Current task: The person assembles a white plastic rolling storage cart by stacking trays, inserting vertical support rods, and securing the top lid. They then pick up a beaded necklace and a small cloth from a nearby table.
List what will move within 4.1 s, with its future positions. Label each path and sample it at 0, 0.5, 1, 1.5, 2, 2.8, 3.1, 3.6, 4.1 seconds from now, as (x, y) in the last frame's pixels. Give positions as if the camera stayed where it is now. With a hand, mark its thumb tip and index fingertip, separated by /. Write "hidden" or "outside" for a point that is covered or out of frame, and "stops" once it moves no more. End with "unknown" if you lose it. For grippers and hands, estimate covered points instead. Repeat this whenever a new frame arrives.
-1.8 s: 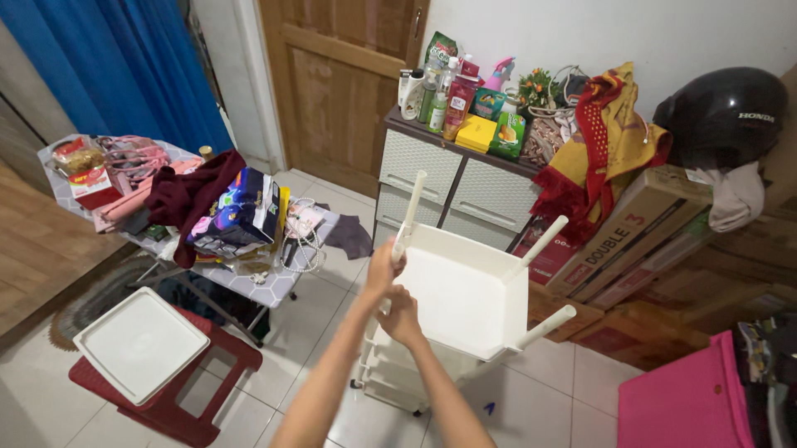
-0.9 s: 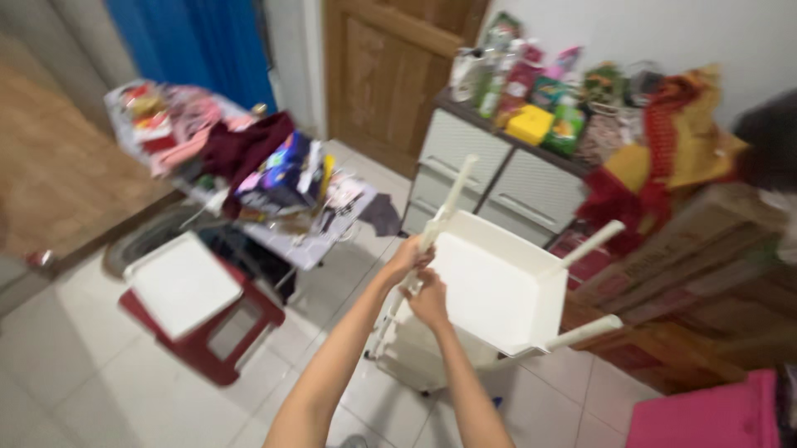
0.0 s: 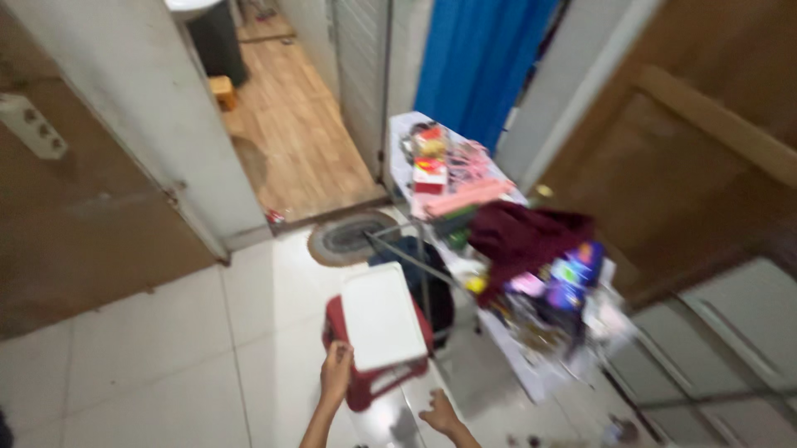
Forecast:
white rectangular cart lid: (381, 316) (387, 316) (374, 278) (552, 343) outside outside outside outside outside
left hand: (349, 347)/(349, 348) (286, 317)/(286, 321) (324, 276)/(296, 256) (476, 264)/(469, 252) outside outside outside outside outside
right hand: (412, 411)/(427, 384) (385, 345)/(399, 339) (418, 304)/(424, 299) outside unknown

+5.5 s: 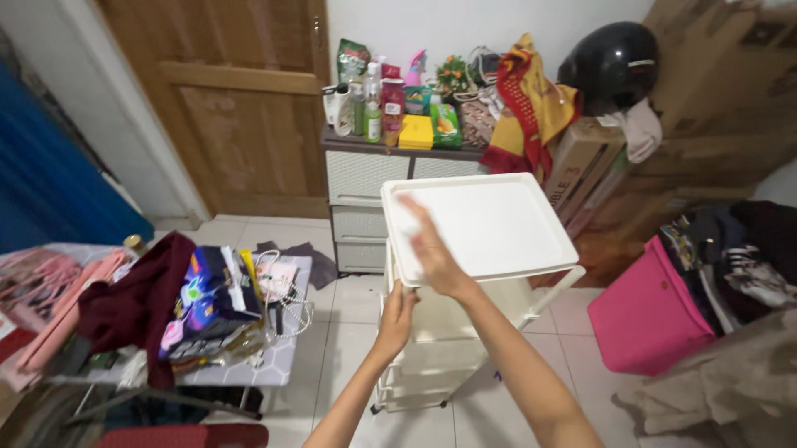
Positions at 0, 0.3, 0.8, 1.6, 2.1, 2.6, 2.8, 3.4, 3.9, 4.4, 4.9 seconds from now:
white plastic rolling cart: (448, 321) (451, 325) (429, 318) (424, 334) (427, 339) (427, 340) (415, 336) (428, 331) (422, 326) (416, 320) (421, 315)
white rectangular cart lid: (479, 228) (474, 231) (457, 220) (462, 247) (462, 251) (452, 250) (446, 244) (440, 228) (458, 225) (448, 223) (441, 217)
left hand: (414, 292)/(415, 277) (384, 273)/(405, 290) (362, 231)/(357, 234) (499, 326)/(513, 318) (515, 360)/(516, 325) (517, 380)/(472, 342) (500, 368)/(482, 349) (395, 322)/(406, 342) (501, 313)/(513, 289) (495, 311)/(510, 284) (457, 311)/(454, 282)
right hand: (413, 236)/(404, 199) (610, 260)/(626, 252) (513, 313)/(499, 307) (503, 339)/(494, 323) (536, 344)/(537, 320) (482, 298)/(476, 255) (487, 292)/(480, 255) (517, 297)/(522, 279) (485, 312)/(486, 290) (483, 309)/(478, 294) (474, 253)/(484, 212)

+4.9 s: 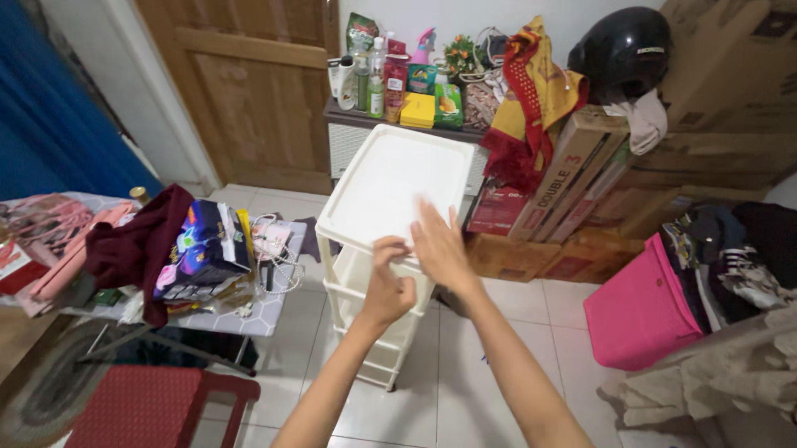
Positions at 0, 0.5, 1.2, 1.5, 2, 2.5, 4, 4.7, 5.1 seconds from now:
white plastic rolling cart: (380, 284) (371, 296) (357, 305) (359, 301) (376, 295) (380, 298) (400, 312) (407, 299) (409, 308)
white rectangular cart lid: (401, 190) (395, 199) (383, 209) (386, 204) (393, 209) (406, 205) (412, 225) (416, 220) (407, 229)
left hand: (403, 278)/(398, 248) (323, 241)/(323, 228) (285, 187)/(247, 168) (340, 194)/(316, 169) (341, 196)/(317, 176) (327, 216)/(313, 185) (447, 279)/(466, 268) (473, 301)/(478, 285) (481, 311)/(480, 313)
right hand: (421, 224)/(435, 185) (380, 265)/(351, 233) (390, 278)/(340, 249) (386, 270)/(338, 245) (405, 221)/(408, 185) (362, 274)/(375, 237) (467, 292)/(469, 278) (480, 297)/(492, 280) (492, 302)/(493, 284)

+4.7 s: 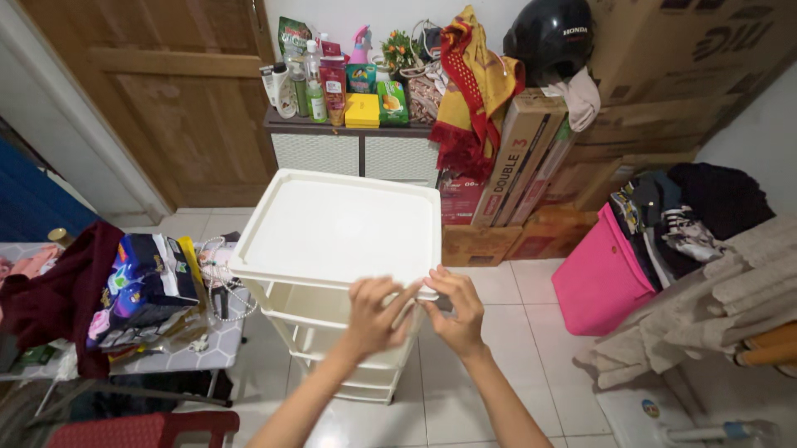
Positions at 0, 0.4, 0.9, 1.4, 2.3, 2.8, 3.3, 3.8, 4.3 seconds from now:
white plastic rolling cart: (342, 314) (353, 320) (347, 326) (344, 335) (370, 309) (369, 304) (355, 305) (357, 299) (335, 310)
white rectangular cart lid: (342, 229) (341, 238) (336, 237) (339, 259) (360, 211) (371, 210) (350, 217) (365, 212) (341, 219)
left hand: (411, 304)/(412, 289) (432, 309)/(432, 310) (424, 313)/(415, 290) (425, 323)/(427, 323) (317, 279)/(337, 296) (318, 295)/(337, 280) (304, 291)/(325, 300) (304, 273)/(321, 286) (253, 246)/(255, 244)
right hand: (421, 298)/(429, 280) (432, 302)/(429, 284) (448, 227)/(436, 196) (411, 250)/(400, 222) (398, 240)/(409, 202) (307, 283)/(299, 259) (423, 115)/(421, 66) (356, 224)/(366, 196) (352, 277)/(341, 241)

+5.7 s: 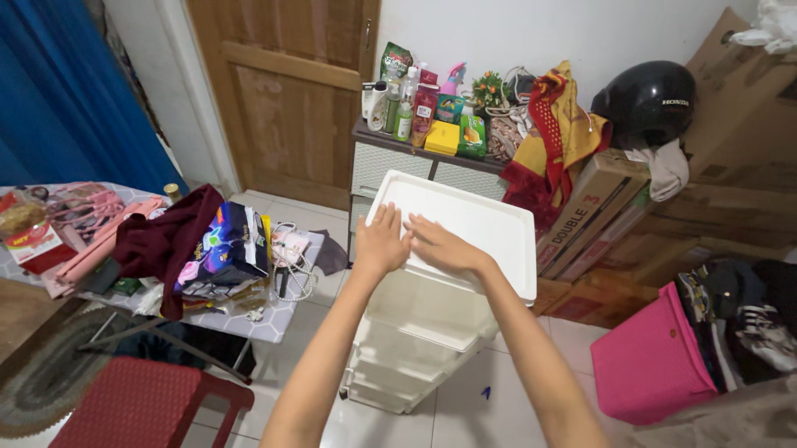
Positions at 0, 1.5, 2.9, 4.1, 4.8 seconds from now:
white beaded necklace: (295, 274) (295, 274) (265, 238) (311, 226) (288, 229)
left hand: (410, 233)/(397, 206) (363, 296)/(352, 274) (247, 304)/(245, 313) (286, 242)/(303, 257) (262, 170)/(270, 181)
right hand: (412, 247)/(406, 222) (483, 273)/(482, 270) (266, 252)/(270, 249) (319, 215)/(318, 213) (323, 252)/(322, 240)

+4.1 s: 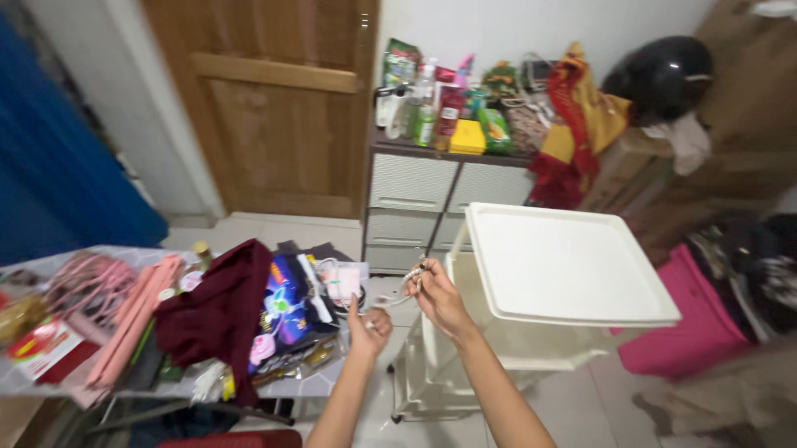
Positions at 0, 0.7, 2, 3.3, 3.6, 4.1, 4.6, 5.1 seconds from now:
white beaded necklace: (408, 284) (391, 295) (495, 371) (478, 433) outside outside outside outside
left hand: (350, 294)/(374, 309) (333, 226)/(344, 238) (499, 343)/(496, 333) outside outside outside outside (680, 442)/(667, 437)
right hand: (425, 274)/(421, 270) (461, 324)/(445, 305) (533, 351)/(508, 328) (633, 344)/(611, 340) (715, 365)/(693, 357) (682, 430)/(647, 419) outside/(761, 447) outside

